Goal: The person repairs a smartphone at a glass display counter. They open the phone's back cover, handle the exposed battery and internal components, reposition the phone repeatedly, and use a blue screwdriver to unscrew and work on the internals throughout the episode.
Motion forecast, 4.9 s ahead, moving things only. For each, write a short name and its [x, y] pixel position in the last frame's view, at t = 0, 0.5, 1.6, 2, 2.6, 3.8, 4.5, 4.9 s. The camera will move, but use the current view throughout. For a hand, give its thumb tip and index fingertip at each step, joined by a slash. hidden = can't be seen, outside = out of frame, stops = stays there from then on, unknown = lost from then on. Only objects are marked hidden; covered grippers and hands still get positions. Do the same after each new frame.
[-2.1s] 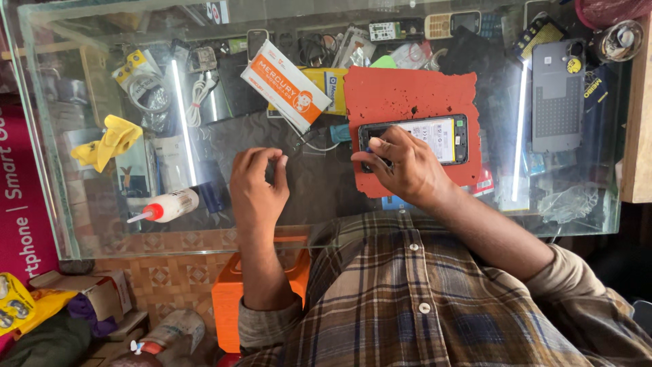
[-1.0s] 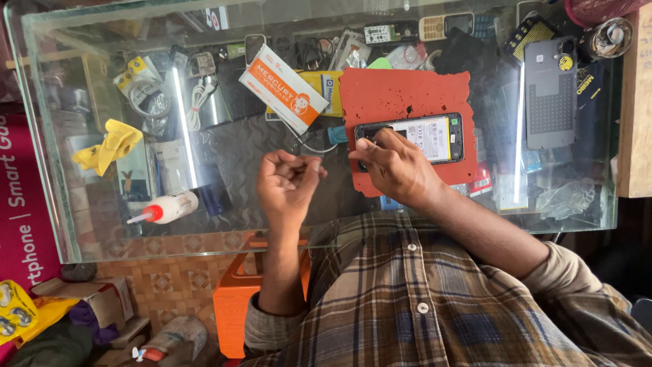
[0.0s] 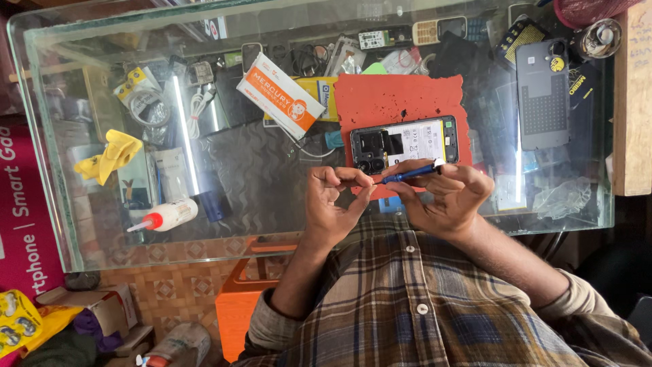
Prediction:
blue screwdriver: [406, 175] [394, 172] [361, 123] [362, 126] [356, 126] [393, 120] [499, 192] [489, 198]
left hand: [370, 190]/[339, 180] [369, 177]/[338, 171] [321, 151]/[316, 138] [272, 160]/[268, 148] [289, 158]/[284, 159] [291, 164]/[279, 162] [433, 186]/[427, 176] [444, 193]/[430, 182]
right hand: [395, 185]/[441, 171] [387, 177]/[416, 167] [360, 135]/[375, 113] [355, 136]/[368, 117] [350, 136]/[365, 113] [382, 128]/[413, 107] [478, 187]/[547, 193] [469, 195]/[540, 206]

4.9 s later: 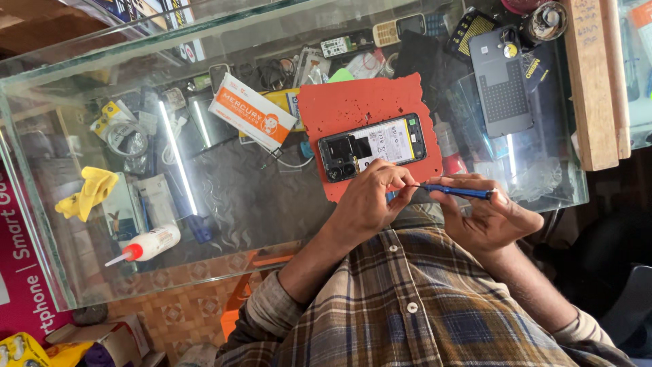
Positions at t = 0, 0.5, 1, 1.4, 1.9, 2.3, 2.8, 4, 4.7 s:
blue screwdriver: [455, 191] [443, 185] [433, 124] [432, 123] [428, 113] [438, 119] [428, 121] [442, 183] [426, 172]
left hand: [416, 190]/[399, 181] [416, 181]/[399, 173] [397, 148]/[401, 125] [395, 152]/[400, 126] [292, 154]/[295, 147] [257, 161]/[256, 154] [271, 152]/[268, 152] [397, 184]/[372, 174] [403, 172]/[380, 162]
right hand: [439, 188]/[500, 193] [434, 186]/[475, 189] [433, 131]/[454, 118] [428, 128]/[452, 112] [416, 125]/[446, 105] [422, 123]/[456, 107] [415, 123]/[441, 110] [421, 184]/[472, 173] [423, 176]/[453, 172]

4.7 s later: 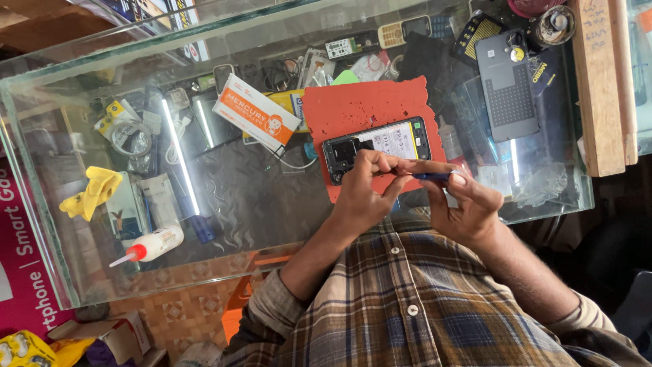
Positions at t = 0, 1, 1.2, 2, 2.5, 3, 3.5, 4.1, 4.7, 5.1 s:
blue screwdriver: [431, 176] [447, 156] [451, 154] [468, 155] [479, 168] [469, 172] [448, 174] [450, 156] [471, 158] [425, 191]
left hand: [407, 175]/[385, 165] [411, 167]/[415, 148] [424, 165]/[419, 148] [429, 155]/[425, 151] [423, 163]/[412, 159] [424, 166]/[403, 157] [426, 167]/[406, 154] [421, 168]/[416, 152] [409, 159]/[406, 153] [380, 198]/[360, 186]
right hand: [427, 180]/[459, 178] [446, 160]/[469, 154] [450, 159]/[473, 154] [462, 158]/[497, 154] [466, 169]/[516, 167] [457, 172]/[504, 175] [444, 175]/[473, 178] [449, 162]/[477, 151] [464, 163]/[505, 154] [417, 194]/[458, 190]

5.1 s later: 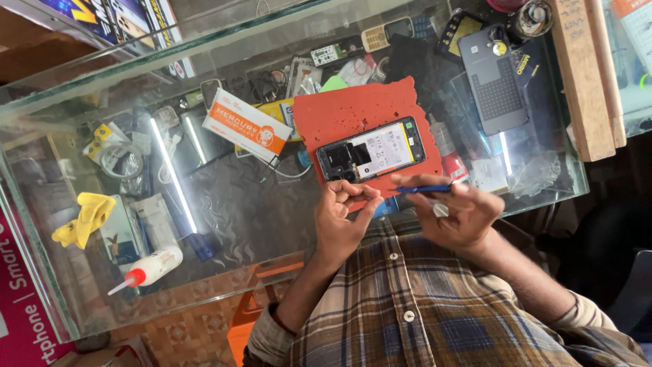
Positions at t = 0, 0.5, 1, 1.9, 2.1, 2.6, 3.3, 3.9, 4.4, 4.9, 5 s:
blue screwdriver: [423, 190] [415, 199] [445, 160] [446, 170] [442, 168] [440, 156] [440, 157] [433, 154] [439, 150] stops
left hand: [378, 200]/[357, 189] [386, 196]/[363, 186] [421, 162]/[407, 148] [422, 165]/[403, 152] [422, 166]/[404, 152] [416, 163]/[408, 147] [411, 161]/[410, 148] [391, 156]/[384, 148] [259, 182]/[252, 178] [259, 181]/[252, 182] [256, 182]/[249, 183]
right hand: [415, 193]/[455, 186] [405, 204]/[440, 199] [441, 164]/[470, 160] [440, 172]/[472, 168] [436, 170]/[467, 165] [438, 160]/[460, 153] [434, 159]/[461, 153] [428, 159]/[454, 147] [432, 158]/[465, 143] [430, 152]/[463, 137] [430, 152]/[464, 139]

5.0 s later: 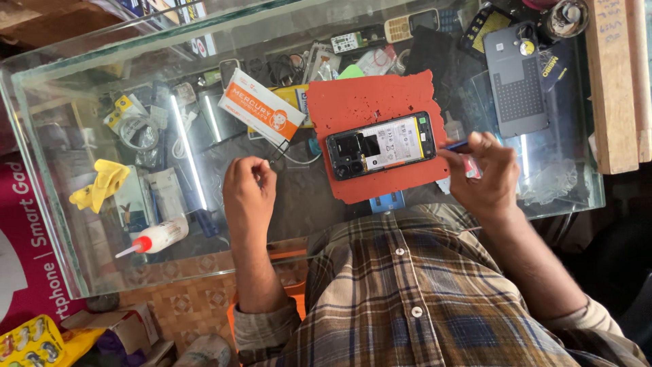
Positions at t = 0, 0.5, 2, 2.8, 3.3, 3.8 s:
blue screwdriver: [455, 145] [447, 153] [444, 189] [438, 117] [439, 117] [429, 115]
left hand: [265, 165]/[258, 165] [328, 171]/[319, 164] [404, 187]/[396, 182] [408, 139]/[418, 123] [401, 142]/[419, 119] [370, 158]/[372, 141]
right hand: [442, 149]/[477, 139] [437, 152]/[468, 144] [427, 189]/[489, 187] [441, 123]/[458, 110] [431, 115]/[455, 105] [436, 120]/[446, 102]

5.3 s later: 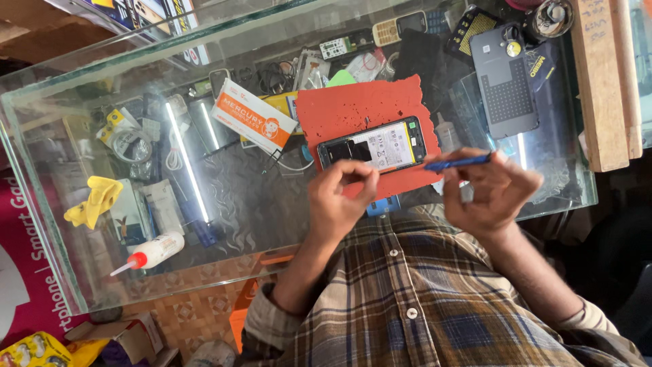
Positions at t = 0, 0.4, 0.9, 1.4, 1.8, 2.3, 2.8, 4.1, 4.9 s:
blue screwdriver: [457, 162] [431, 195] [406, 209] [423, 174] [437, 141] stops
left hand: [376, 175]/[366, 171] [392, 200]/[371, 189] [387, 206]/[366, 195] [405, 174]/[390, 163] [397, 154]/[406, 140] [409, 161]/[404, 142] [413, 169]/[403, 146] [412, 168]/[403, 146] [347, 162]/[346, 154]
right hand: [452, 166]/[494, 155] [426, 199]/[468, 192] [402, 212]/[428, 207] [427, 177]/[441, 172] [435, 145]/[456, 138] [422, 148]/[453, 139] [415, 143]/[447, 129] [417, 147]/[452, 136] [421, 141]/[451, 135]

